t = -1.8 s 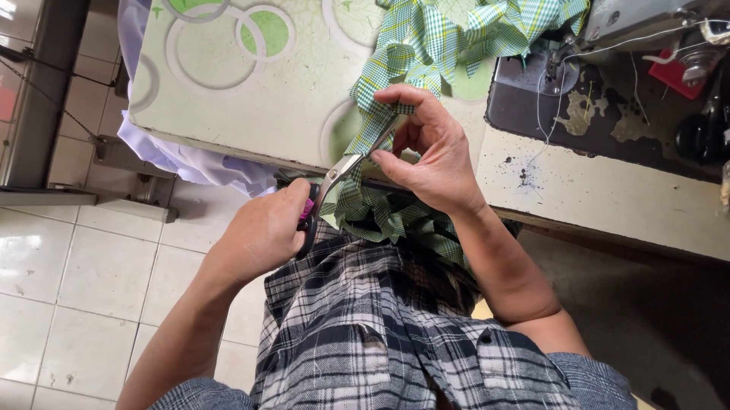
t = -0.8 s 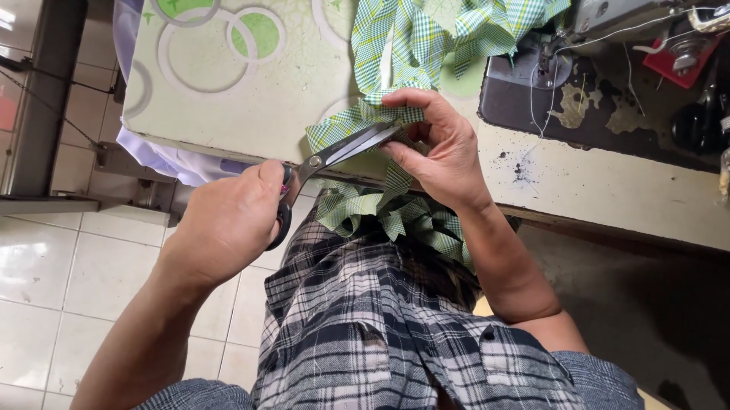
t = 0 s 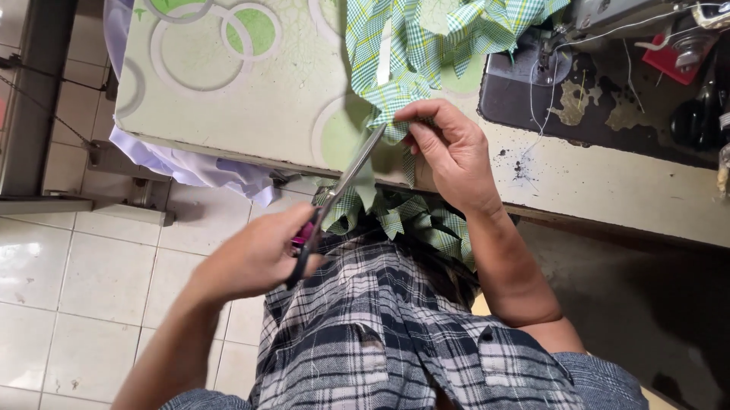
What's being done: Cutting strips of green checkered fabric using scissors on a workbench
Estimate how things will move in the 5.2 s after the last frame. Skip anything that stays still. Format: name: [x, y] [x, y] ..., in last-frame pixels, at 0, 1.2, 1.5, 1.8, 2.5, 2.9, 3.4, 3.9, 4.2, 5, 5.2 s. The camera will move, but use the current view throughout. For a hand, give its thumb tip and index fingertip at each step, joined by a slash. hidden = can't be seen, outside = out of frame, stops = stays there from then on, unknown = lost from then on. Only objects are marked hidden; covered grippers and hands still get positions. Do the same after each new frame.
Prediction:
black and pink handled scissors: [335, 196] [371, 228] [382, 215] [385, 206] [385, 208] [382, 209] [375, 207] [301, 212] [288, 200] [276, 144] [280, 142]
green checkered fabric strip: [401, 66] [391, 90] [396, 91] [398, 91] [399, 97] [397, 96] [391, 96] [377, 84] stops
left hand: [318, 261]/[312, 243] [367, 298]/[366, 275] [386, 284]/[380, 262] [392, 277]/[387, 254] [391, 278]/[392, 255] [391, 283]/[388, 264] [384, 279]/[379, 261] [309, 281]/[306, 263] [237, 256]/[243, 243] [201, 166]/[208, 157] [200, 169]/[207, 156]
right hand: [414, 124]/[400, 110] [402, 128]/[420, 118] [396, 136]/[415, 121] [394, 143]/[413, 127] [390, 154]/[409, 133] [390, 157]/[406, 136] [383, 163]/[391, 131] [393, 195]/[365, 183] [360, 162]/[377, 156] [356, 163]/[382, 116] [356, 169]/[379, 117]

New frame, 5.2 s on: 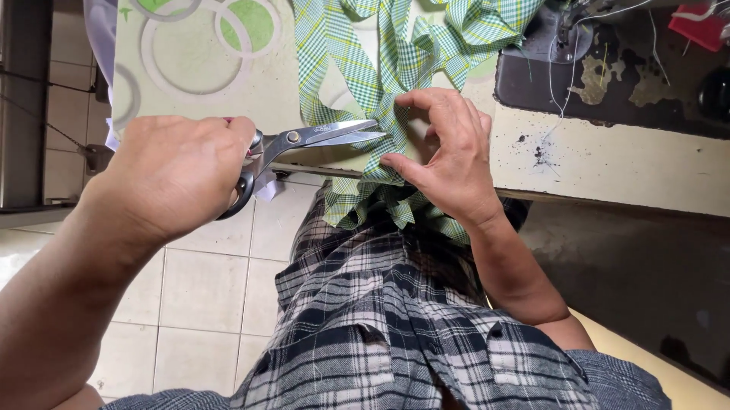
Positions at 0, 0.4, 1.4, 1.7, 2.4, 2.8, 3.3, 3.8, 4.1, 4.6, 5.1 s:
black and pink handled scissors: [293, 139] [302, 149] [335, 158] [334, 161] [335, 167] [334, 227] [348, 233] [347, 224] [346, 225] [349, 219] [351, 231]
green checkered fabric strip: [397, 75] [397, 78] [408, 87] [408, 88] [407, 86] [416, 90] [390, 94] stops
left hand: [214, 174]/[220, 159] [222, 185]/[235, 172] [248, 184]/[260, 179] [247, 188]/[261, 182] [254, 195]/[266, 191] [279, 275]/[290, 257] [332, 293]/[320, 274] [333, 279]/[323, 262] [335, 280]/[324, 266] [338, 273]/[329, 258] [334, 283]/[321, 272]
right hand: [377, 162]/[399, 106] [384, 165]/[403, 109] [445, 139]/[428, 137] [442, 141]/[429, 138] [441, 159]/[425, 138] [421, 185]/[420, 133] [391, 197]/[391, 132] [385, 200]/[390, 138] [381, 199]/[389, 137] [378, 204]/[386, 139] [384, 212]/[392, 144]

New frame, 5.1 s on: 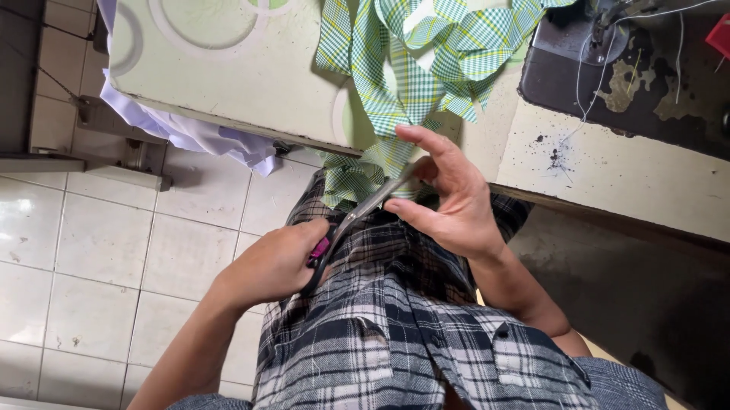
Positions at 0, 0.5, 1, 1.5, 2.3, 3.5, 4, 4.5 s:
black and pink handled scissors: [351, 218] [345, 195] [349, 178] [347, 178] [297, 169] [376, 189] [365, 212] [378, 212]
green checkered fabric strip: [413, 80] [428, 79] [426, 84] [426, 85] [423, 90] [430, 99] [434, 89] [428, 98]
left hand: [328, 269]/[316, 256] [279, 242]/[294, 223] [296, 222]/[296, 204] [290, 220]/[295, 204] [292, 230]/[271, 216] [370, 262]/[370, 249] [363, 281]/[358, 256] [367, 277]/[351, 250]
right hand: [389, 201]/[407, 132] [430, 171]/[444, 128] [426, 174]/[444, 124] [425, 177]/[443, 125] [455, 148]/[471, 112] [428, 138]/[460, 105] [457, 125]/[470, 126] [442, 145]/[461, 142]

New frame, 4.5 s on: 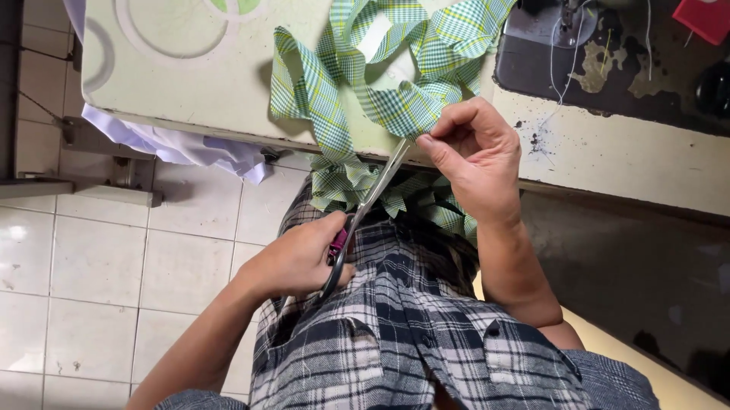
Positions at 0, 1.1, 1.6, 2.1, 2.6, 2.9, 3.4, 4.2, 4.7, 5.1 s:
black and pink handled scissors: [363, 208] [357, 191] [362, 189] [359, 195] [341, 211] [336, 164] [343, 147] [329, 171] [394, 206] [397, 202]
green checkered fabric strip: [399, 91] [404, 95] [400, 92] [394, 95] [414, 81] [417, 83] [413, 83] [414, 85] [403, 88] [400, 93]
left hand: [356, 274]/[339, 248] [321, 252]/[327, 224] [327, 249]/[331, 222] [315, 251]/[330, 226] [281, 258]/[298, 240] [270, 219]/[280, 199] [287, 182]/[286, 175] [279, 223]/[283, 209] [387, 275]/[374, 248] [393, 273]/[383, 247]
right hand: [418, 136]/[436, 132] [415, 154]/[438, 105] [410, 159]/[429, 109] [409, 157]/[427, 107] [435, 130]/[456, 126] [429, 143]/[457, 105] [422, 148]/[450, 106] [461, 113]/[455, 105] [461, 102]/[469, 96] [450, 115]/[458, 104]

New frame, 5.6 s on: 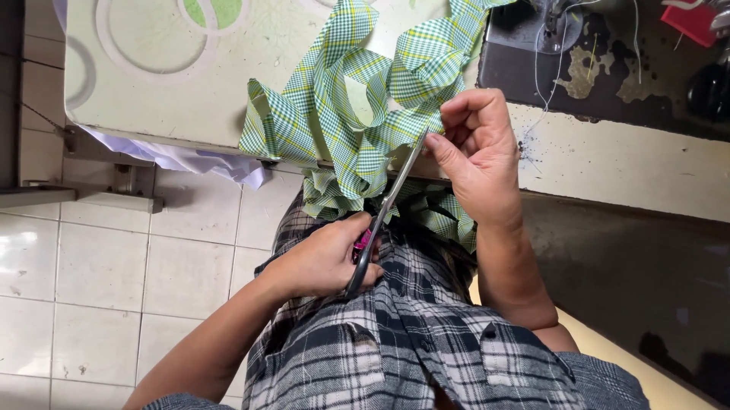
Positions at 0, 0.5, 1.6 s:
black and pink handled scissors: [387, 204] [395, 201] [375, 219]
left hand: [380, 277]/[370, 252] [390, 273]/[384, 245] [347, 283]/[333, 260]
right hand: [430, 132]/[451, 108] [429, 144]/[453, 118] [442, 142]/[433, 108]

